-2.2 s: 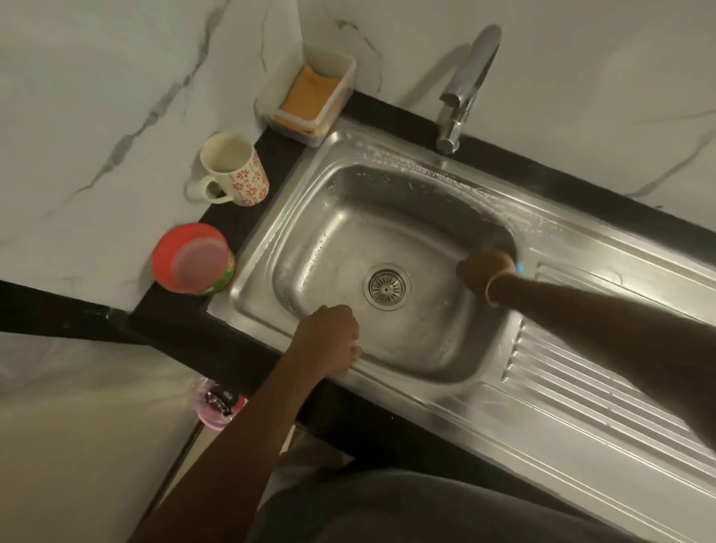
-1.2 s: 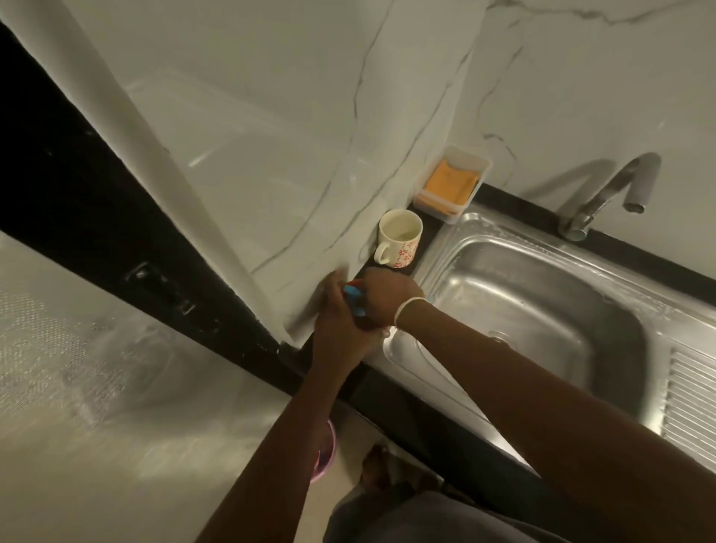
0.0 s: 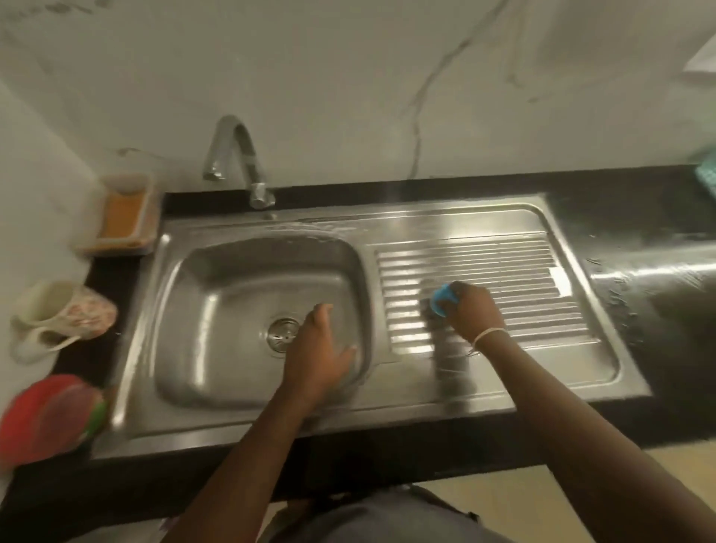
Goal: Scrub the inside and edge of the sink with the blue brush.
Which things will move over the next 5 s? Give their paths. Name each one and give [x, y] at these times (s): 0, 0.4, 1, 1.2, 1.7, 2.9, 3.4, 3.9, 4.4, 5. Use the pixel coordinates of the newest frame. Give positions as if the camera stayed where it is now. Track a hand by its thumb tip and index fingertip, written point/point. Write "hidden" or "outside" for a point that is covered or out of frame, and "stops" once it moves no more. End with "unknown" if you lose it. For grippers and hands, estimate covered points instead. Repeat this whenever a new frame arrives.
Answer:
blue scrub brush: [443, 299] [500, 290] [578, 305] [475, 316] [550, 327] [402, 384] [590, 358] [436, 369] [522, 371] [603, 356]
left hand: [356, 346]/[329, 306] [375, 336]/[355, 312] [359, 348]/[359, 336] [340, 355]/[340, 345] [374, 359]/[372, 349] [327, 347]/[325, 341] [363, 353]/[368, 357] [377, 344]/[375, 346] [385, 344]/[389, 358] [333, 331]/[339, 348]
right hand: [439, 305]/[447, 302] [503, 300]/[502, 305] [577, 312]/[588, 321] [476, 323]/[482, 325] [551, 334]/[558, 335] [400, 393]/[405, 385] [588, 364]/[599, 361] [441, 378]/[441, 373] [521, 377]/[524, 375] [597, 363]/[607, 360]

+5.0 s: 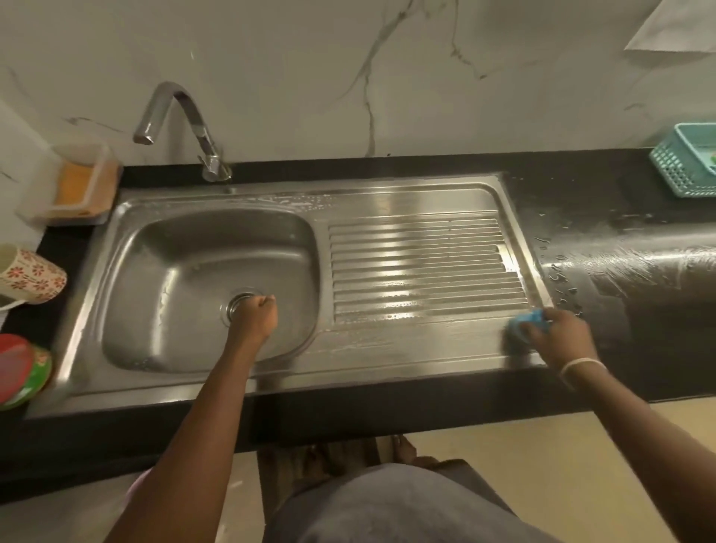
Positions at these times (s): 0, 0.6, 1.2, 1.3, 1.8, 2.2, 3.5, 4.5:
blue scrub brush: [528, 324] [397, 311] [319, 283] [385, 272] [355, 263] [492, 246] [390, 224] [487, 208]
left hand: [270, 298]/[276, 314] [251, 281]/[254, 294] [318, 245]/[320, 267] [319, 240]/[322, 262] [317, 239]/[323, 259] [305, 222]/[316, 248] [304, 209]/[312, 245] [324, 178]/[325, 213]
right hand: [521, 330]/[532, 328] [389, 321]/[399, 323] [322, 292]/[327, 291] [379, 277]/[385, 281] [364, 267]/[363, 271] [488, 251]/[497, 256] [382, 226]/[389, 231] [481, 211]/[489, 216]

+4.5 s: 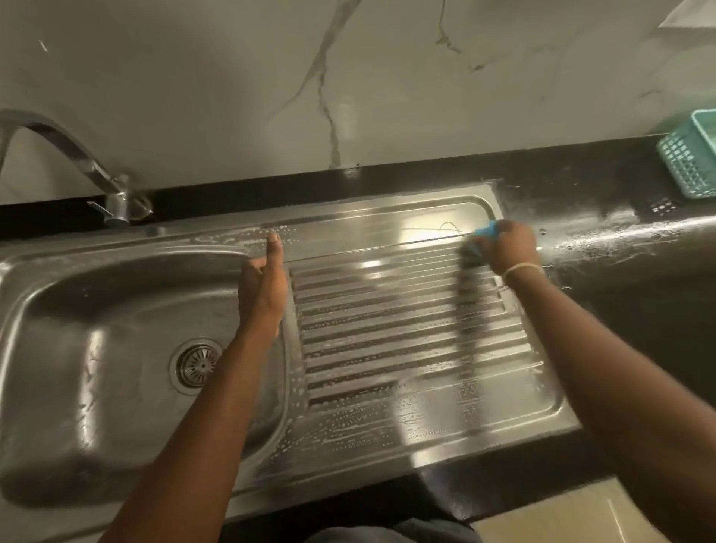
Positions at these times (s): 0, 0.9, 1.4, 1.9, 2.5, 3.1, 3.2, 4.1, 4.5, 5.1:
blue scrub brush: [483, 236] [490, 256] [362, 210] [381, 237] outside outside outside [119, 331] [411, 237] [278, 243]
left hand: [275, 233]/[282, 276] [278, 229]/[267, 253] [248, 235]/[273, 270] [248, 265]/[267, 297] outside outside outside outside [230, 356]/[179, 322] [279, 338]/[230, 313]
right hand: [476, 241]/[485, 244] [436, 222]/[441, 219] [352, 216]/[360, 215] [373, 241]/[382, 235] outside outside outside [105, 338]/[132, 316] [410, 244]/[418, 236] [282, 253]/[283, 243]

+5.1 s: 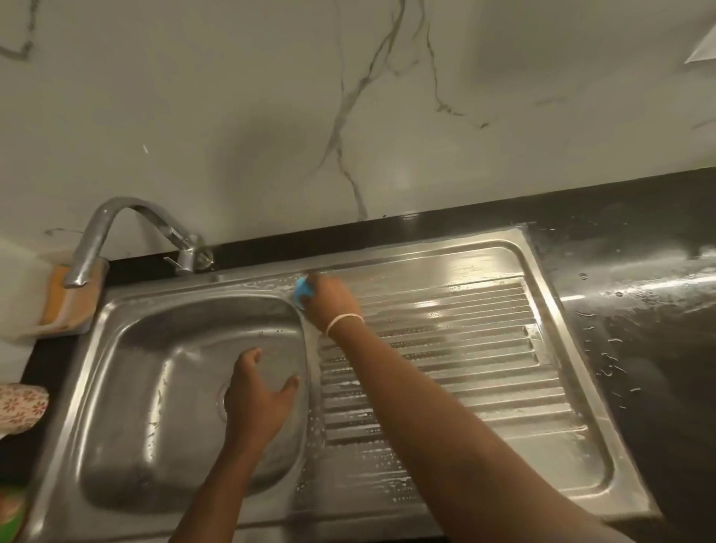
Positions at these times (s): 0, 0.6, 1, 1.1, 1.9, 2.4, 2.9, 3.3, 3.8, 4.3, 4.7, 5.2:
blue scrub brush: [303, 289] [463, 296] [283, 276] [344, 265] [546, 318] [309, 311] [511, 285] [280, 299] [300, 397] [289, 315] [397, 375] [406, 363]
left hand: [297, 375]/[258, 350] [292, 363]/[258, 350] [282, 351]/[248, 340] [292, 351]/[260, 340] [337, 383]/[303, 365] [320, 400]/[282, 380] [313, 412]/[281, 387] [267, 436]/[242, 404] [239, 435]/[223, 394] [212, 472]/[197, 429] [269, 450]/[246, 405] [328, 429]/[302, 385]
right hand: [305, 297]/[308, 289] [417, 256]/[419, 251] [284, 282]/[290, 270] [340, 272]/[348, 262] [533, 321]/[547, 318] [311, 319]/[315, 311] [497, 294]/[514, 295] [276, 305]/[286, 293] [294, 405]/[308, 393] [279, 320]/[300, 303] [388, 386]/[403, 374] [399, 375]/[406, 367]

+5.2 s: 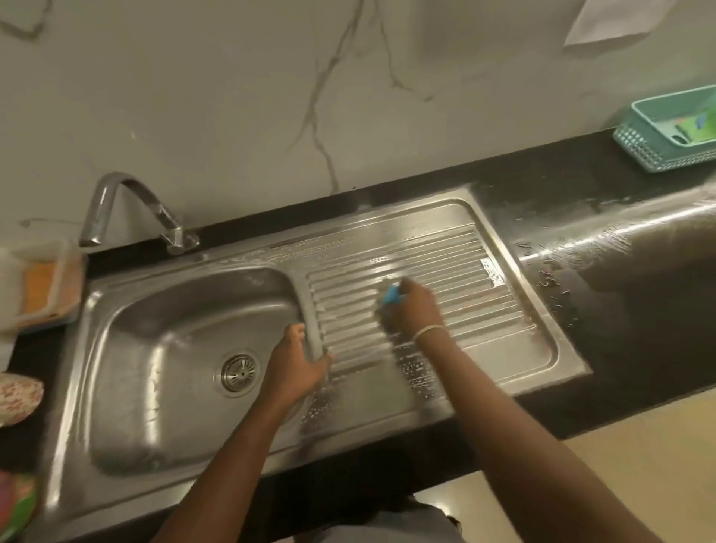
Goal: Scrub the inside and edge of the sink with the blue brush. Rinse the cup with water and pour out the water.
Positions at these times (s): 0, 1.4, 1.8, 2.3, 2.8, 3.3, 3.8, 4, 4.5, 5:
blue scrub brush: [392, 297] [540, 325] [351, 367] [210, 419] outside outside outside outside outside outside
cream mug with red flowers: [18, 399] [18, 399] [18, 399] [18, 399] [18, 399] [18, 399] [18, 399] [1, 390] [11, 384] [176, 311]
left hand: [335, 354]/[305, 326] [317, 360]/[297, 341] [302, 364]/[302, 349] [168, 421]/[147, 403] outside outside outside outside outside [58, 291]/[44, 280]
right hand: [387, 307]/[392, 300] [529, 329]/[539, 324] [345, 373]/[351, 359] [216, 420]/[224, 409] outside outside outside outside outside [144, 322]/[149, 351]

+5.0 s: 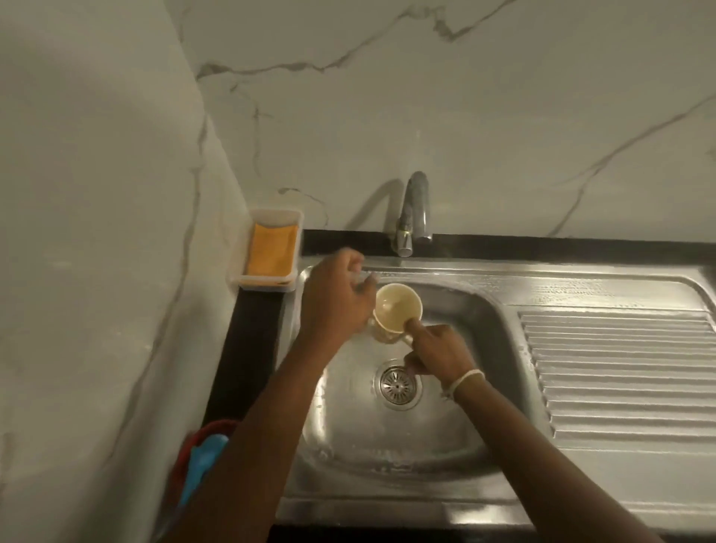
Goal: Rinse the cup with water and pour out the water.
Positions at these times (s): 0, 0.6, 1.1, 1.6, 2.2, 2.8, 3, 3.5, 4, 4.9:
cream mug with red flowers: [396, 312] [408, 301] [409, 297] [407, 294] [413, 296] [411, 297] [410, 297] [407, 299] [408, 299] [456, 309]
chrome faucet lever: [395, 242] [398, 248] [397, 250] [397, 250] [398, 250] [399, 251] [399, 251] [398, 252] [399, 252] [415, 271]
left hand: [379, 275]/[365, 260] [402, 249]/[401, 252] [398, 252]/[399, 249] [398, 250]/[402, 251] [397, 246]/[397, 250] [397, 246]/[395, 248] [397, 246]/[395, 248] [397, 246]/[397, 251] [397, 247]/[395, 252] [429, 276]/[415, 289]
right hand: [411, 323]/[406, 353] [425, 299]/[422, 321] [427, 296]/[425, 319] [419, 293]/[417, 317] [425, 297]/[420, 315] [420, 295]/[417, 315] [418, 295]/[416, 313] [412, 294]/[413, 312] [413, 295]/[414, 314] [483, 311]/[488, 339]

